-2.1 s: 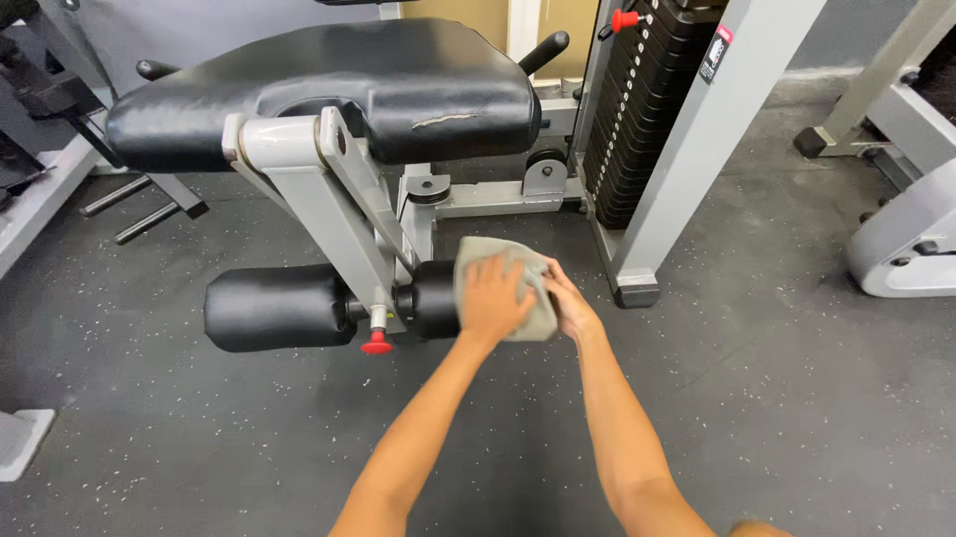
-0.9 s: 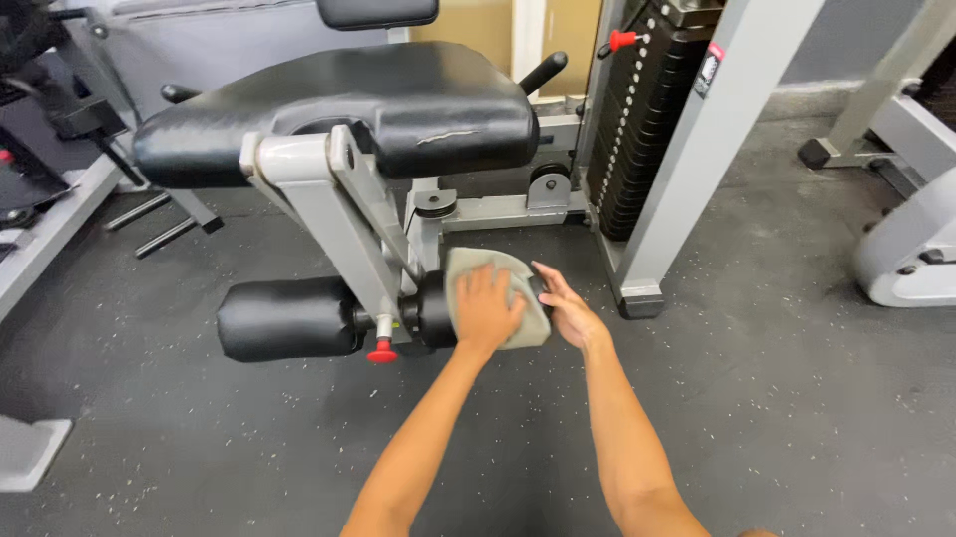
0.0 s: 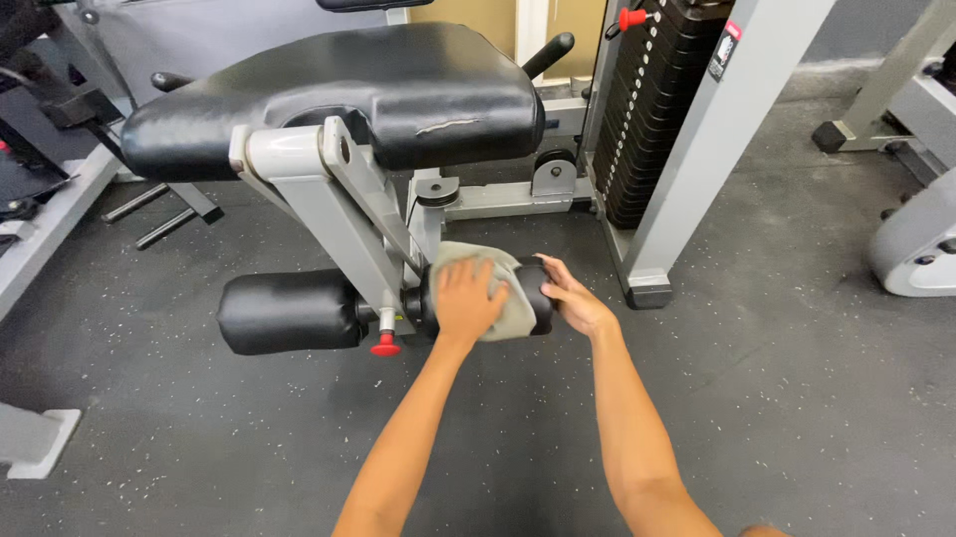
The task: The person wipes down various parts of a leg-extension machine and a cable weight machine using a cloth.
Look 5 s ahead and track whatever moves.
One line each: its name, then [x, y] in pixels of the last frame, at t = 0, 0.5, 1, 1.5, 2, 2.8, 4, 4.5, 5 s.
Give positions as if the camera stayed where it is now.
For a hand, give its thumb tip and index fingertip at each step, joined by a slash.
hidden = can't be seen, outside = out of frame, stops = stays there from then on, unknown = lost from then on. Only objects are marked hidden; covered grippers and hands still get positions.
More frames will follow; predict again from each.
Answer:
grey-green cleaning cloth: [482, 291] [472, 291] [472, 290] [469, 288] [475, 290] [487, 294] [496, 298] [510, 296] [507, 299]
left hand: [503, 283]/[489, 261] [490, 274]/[472, 261] [485, 270]/[468, 260] [485, 271]/[470, 263] [494, 274]/[477, 262] [504, 280]/[489, 263] [519, 293]/[504, 273] [535, 293]/[523, 270] [534, 296]/[520, 274]
right hand: [533, 289]/[534, 253] [540, 294]/[537, 256] [539, 298]/[540, 262] [546, 281]/[543, 258] [547, 284]/[545, 257] [545, 287]/[543, 263] [544, 256]/[540, 252] [537, 262]/[529, 261] [538, 263]/[533, 263]

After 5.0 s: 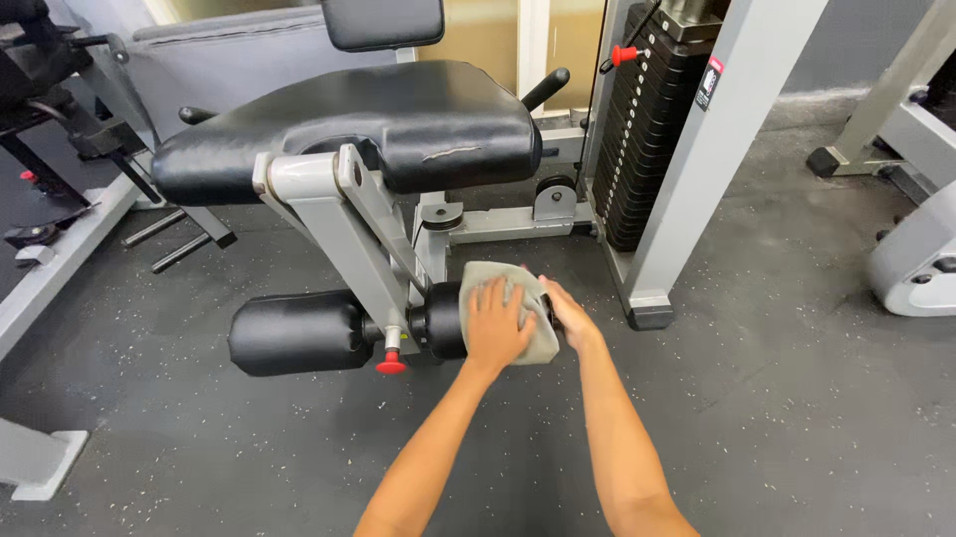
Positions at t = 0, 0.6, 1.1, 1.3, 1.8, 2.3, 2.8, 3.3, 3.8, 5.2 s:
grey-green cleaning cloth: [506, 312] [496, 308] [482, 308] [501, 309] [519, 313] [524, 313] [527, 314] [520, 312] [498, 306] [481, 305]
left hand: [532, 309]/[519, 287] [514, 300]/[498, 284] [499, 296]/[485, 282] [525, 302]/[511, 284] [542, 314]/[533, 292] [549, 321]/[542, 296] [552, 322]/[545, 297] [544, 313]/[534, 290] [515, 297]/[499, 281] [492, 287]/[476, 279]
right hand: [536, 277]/[532, 278] [545, 296]/[545, 275] [541, 316]/[543, 277] [550, 271]/[542, 272] [555, 270]/[543, 273] [550, 275]/[540, 273] [555, 278]/[541, 272] [545, 267]/[540, 283] [553, 276]/[544, 269] [547, 308]/[544, 277]

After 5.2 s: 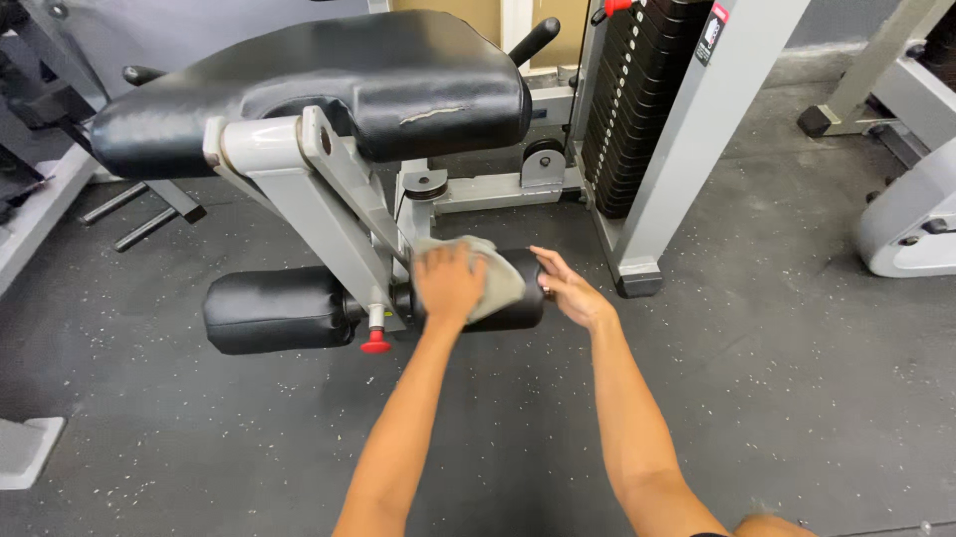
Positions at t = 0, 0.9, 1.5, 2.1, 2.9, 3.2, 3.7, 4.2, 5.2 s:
grey-green cleaning cloth: [469, 277] [495, 282] [490, 277] [472, 281] [491, 283] [475, 280] [511, 289] [460, 282] [592, 356]
left hand: [480, 259]/[463, 250] [516, 276]/[501, 254] [499, 263]/[484, 251] [483, 261]/[466, 253] [508, 272]/[496, 261] [486, 264]/[473, 250] [534, 293]/[527, 266] [474, 271]/[459, 257] [590, 334]/[584, 315]
right hand: [537, 280]/[533, 248] [530, 253]/[523, 247] [532, 263]/[524, 252] [539, 270]/[536, 247] [549, 251]/[535, 243] [530, 245]/[528, 252] [553, 279]/[541, 261] [550, 268]/[539, 259] [608, 309]/[584, 317]

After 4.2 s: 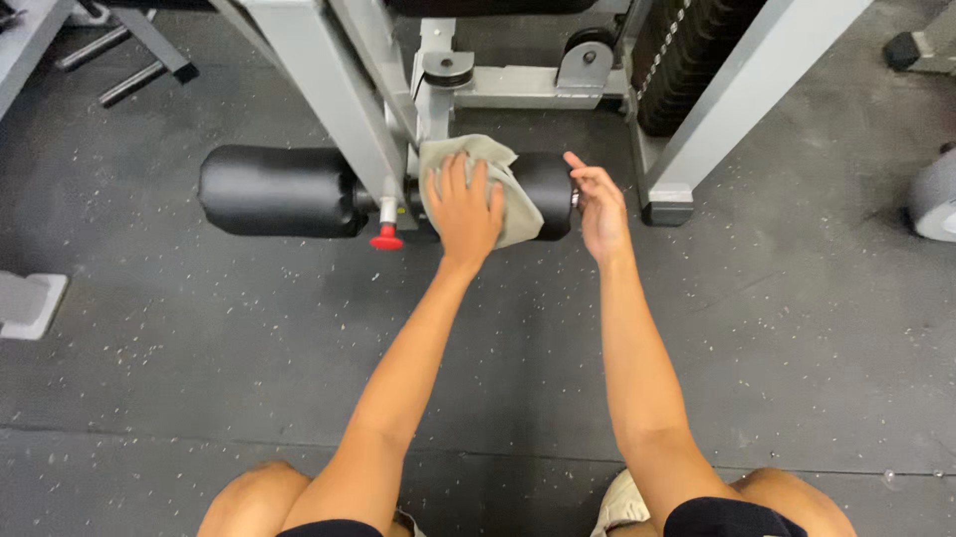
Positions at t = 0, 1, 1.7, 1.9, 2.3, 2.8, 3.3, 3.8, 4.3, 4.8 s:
grey-green cleaning cloth: [480, 191] [608, 287] [573, 337] [636, 324] outside hidden hidden hidden hidden hidden
left hand: [497, 180]/[482, 162] [612, 265]/[608, 244] [553, 348]/[542, 343] [572, 379]/[560, 359] [669, 524]/[804, 521] unknown
right hand: [581, 188]/[571, 176] [635, 241]/[605, 245] [602, 276]/[587, 314] [737, 268]/[703, 306] outside unknown

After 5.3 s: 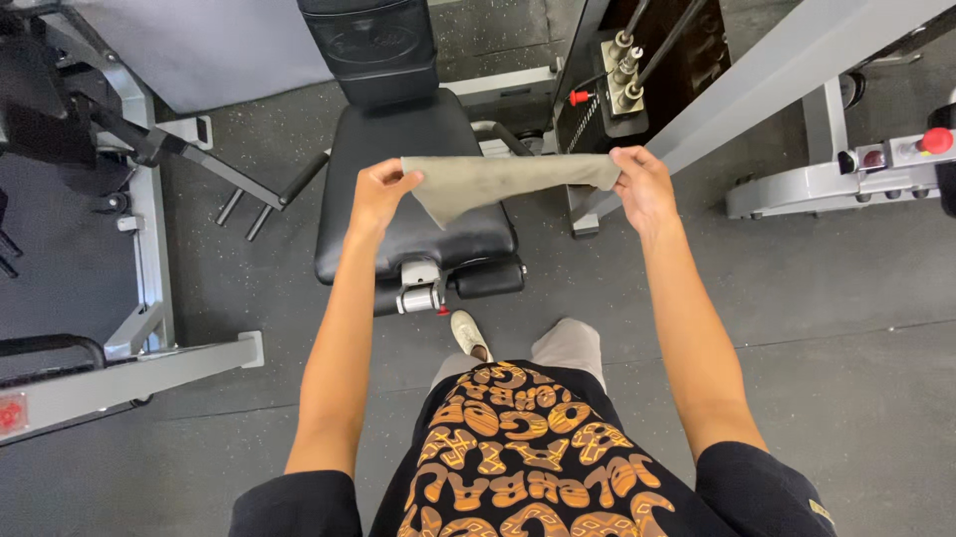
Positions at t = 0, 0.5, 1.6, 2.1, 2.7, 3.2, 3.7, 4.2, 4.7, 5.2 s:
grey-green cleaning cloth: [500, 180] [528, 139] [525, 163] [534, 90] [511, 137] [503, 129] [512, 141] stops
left hand: [423, 177]/[420, 168] [442, 147]/[442, 131] [496, 168]/[488, 137] [505, 126]/[508, 106] [480, 135]/[493, 120] [473, 137]/[493, 121] [475, 139]/[490, 125] [476, 146]/[491, 130] [479, 142]/[492, 129] [477, 136]/[492, 125]
right hand: [611, 153]/[613, 152] [621, 115]/[623, 107] [548, 155]/[546, 142] [536, 107]/[517, 99] [507, 145]/[509, 123] [503, 138]/[496, 122] [509, 145]/[503, 131] [512, 151]/[509, 136] [512, 155]/[508, 138] [507, 149]/[505, 132]

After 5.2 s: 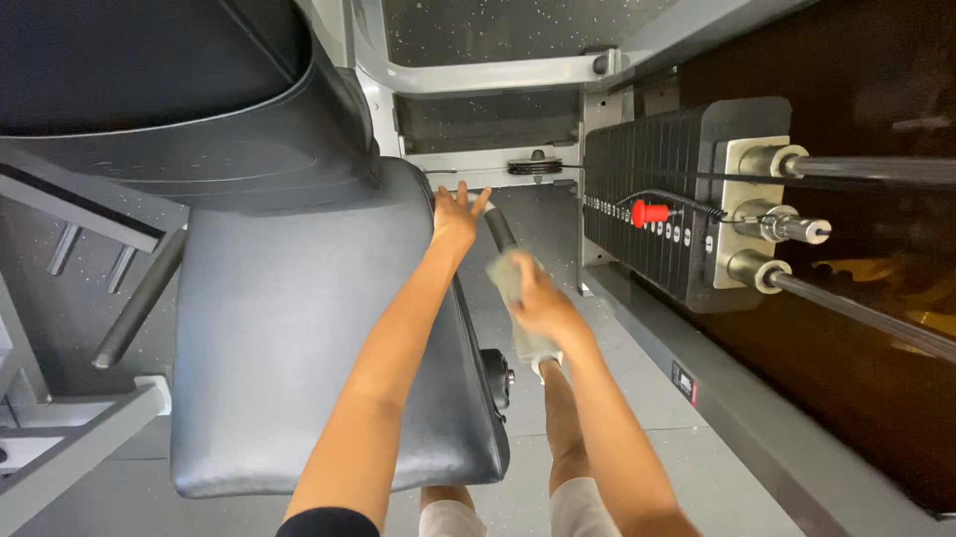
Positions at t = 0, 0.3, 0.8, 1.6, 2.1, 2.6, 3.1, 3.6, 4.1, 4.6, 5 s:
grey-green cleaning cloth: [521, 303] [517, 285] [523, 304] [503, 243] [507, 257] [508, 273] [509, 242] [509, 219] [495, 207] [496, 209] [483, 204]
left hand: [460, 220]/[487, 193] [464, 216]/[487, 188] [457, 226]/[486, 195] [464, 222]/[488, 191] [463, 219]/[488, 191] [469, 221]/[479, 186] [505, 246]/[515, 224] [523, 235]/[502, 194] [516, 232]/[489, 195] [523, 224]/[500, 204] [521, 235]/[501, 216]
right hand: [510, 307]/[510, 260] [511, 293]/[504, 239] [522, 318]/[515, 275] [500, 268]/[493, 218] [505, 265]/[500, 227] [502, 281]/[509, 241] [524, 309]/[531, 275] [508, 294]/[520, 276] [506, 292]/[523, 269] [506, 293]/[519, 274] [500, 294]/[507, 278]

